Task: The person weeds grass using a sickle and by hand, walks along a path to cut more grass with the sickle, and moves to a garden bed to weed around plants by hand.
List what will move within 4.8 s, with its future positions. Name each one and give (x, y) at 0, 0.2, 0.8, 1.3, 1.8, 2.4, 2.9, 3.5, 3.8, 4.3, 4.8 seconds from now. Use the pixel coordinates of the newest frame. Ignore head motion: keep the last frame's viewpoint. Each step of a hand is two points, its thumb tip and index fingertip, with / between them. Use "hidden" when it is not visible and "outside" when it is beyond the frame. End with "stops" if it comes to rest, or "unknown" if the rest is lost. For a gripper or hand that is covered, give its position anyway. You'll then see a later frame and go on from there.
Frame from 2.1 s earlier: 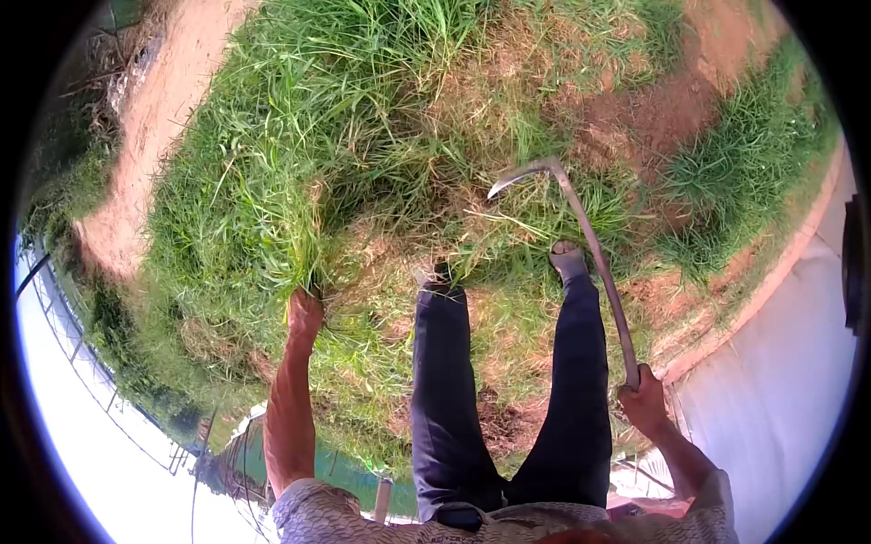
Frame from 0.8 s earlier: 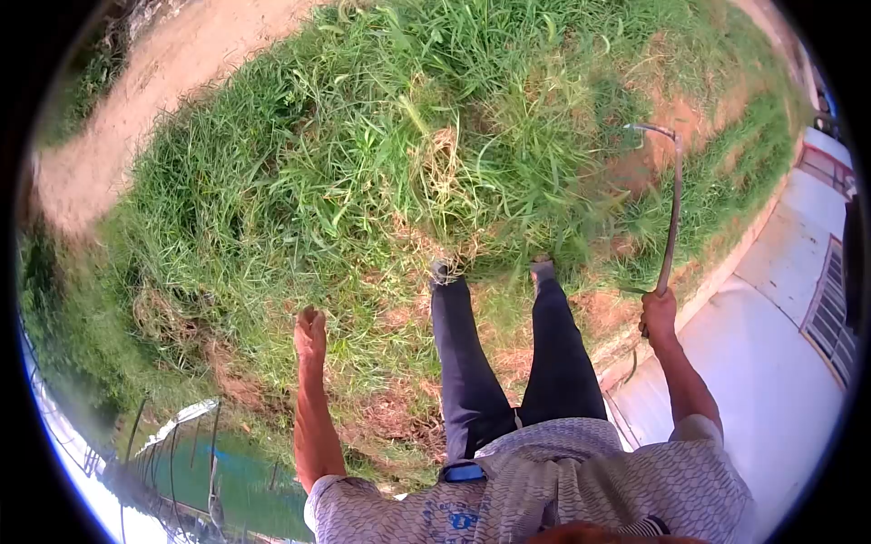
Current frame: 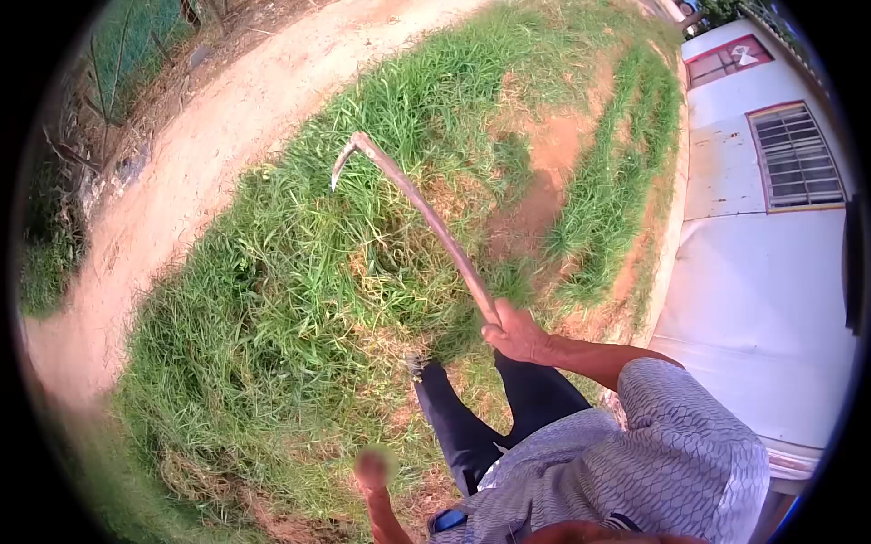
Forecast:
long-handled sickle: (425, 211) (367, 331) (577, 204) (602, 269) (612, 155) (591, 273) (522, 289) (432, 420) (414, 459) (343, 495) hidden
left hand: (375, 458)/(369, 452) (391, 463)/(385, 457) (443, 459)/(436, 459) (446, 429)/(437, 427) (491, 391)/(479, 389) (509, 457)/(496, 452) (548, 486)/(543, 482) (530, 529)/(531, 521) outside unknown
right hand: (489, 331)/(500, 317) (459, 363)/(459, 351) (582, 273)/(587, 281) (624, 344)/(623, 345) (644, 284)/(640, 278) (621, 303)/(624, 302) (572, 305)/(575, 295) (494, 420)/(498, 412) (458, 450)/(460, 443) (372, 495)/(368, 488) unknown

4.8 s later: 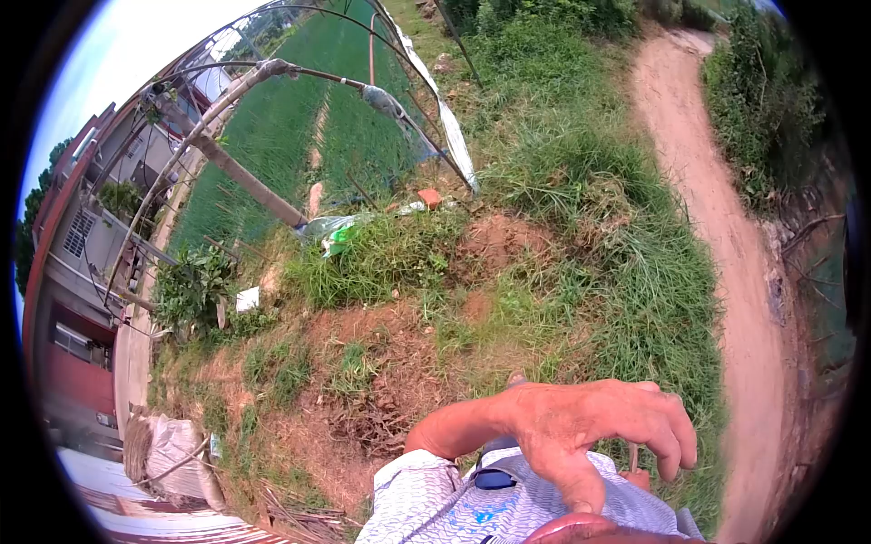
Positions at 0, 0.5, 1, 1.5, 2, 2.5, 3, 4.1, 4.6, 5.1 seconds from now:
long-handled sickle: (633, 456) (622, 289) (606, 225) (596, 194) (551, 162) (545, 144) (521, 78) (496, 71) (467, 41) (441, 30)
left hand: (554, 538)/(659, 474) (496, 282)/(561, 228) (534, 98)/(554, 77) (488, 190)/(483, 195) (438, 173)/(439, 178) (432, 155)/(435, 158) (450, 114)/(451, 118) (423, 81)/(424, 84) (425, 59)/(425, 62) (388, 21)/(387, 21)
right hand: (535, 368)/(559, 346) (507, 256)/(521, 234) (597, 248)/(601, 242) (600, 218)/(605, 221) (554, 170)/(557, 175) (551, 150)/(556, 153) (525, 82)/(529, 82) (497, 70)/(502, 72) (469, 41)/(473, 42) (442, 29)/(446, 30)

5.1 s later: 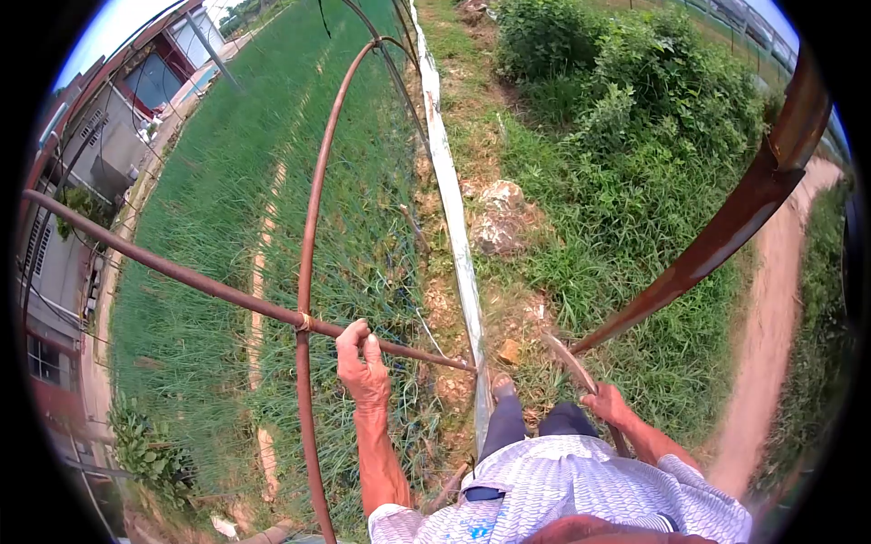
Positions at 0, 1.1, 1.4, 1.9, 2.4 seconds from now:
long-handled sickle: (576, 369) (561, 241) (549, 230) (542, 231) (550, 205)
left hand: (372, 339)/(364, 327) (313, 226)/(304, 238) (314, 218)/(304, 229) (378, 190)/(363, 189) (480, 238)/(474, 244)
right hand: (584, 402)/(593, 402) (566, 257)/(572, 262) (560, 247)/(567, 253) (558, 250)/(567, 251) (571, 222)/(575, 224)

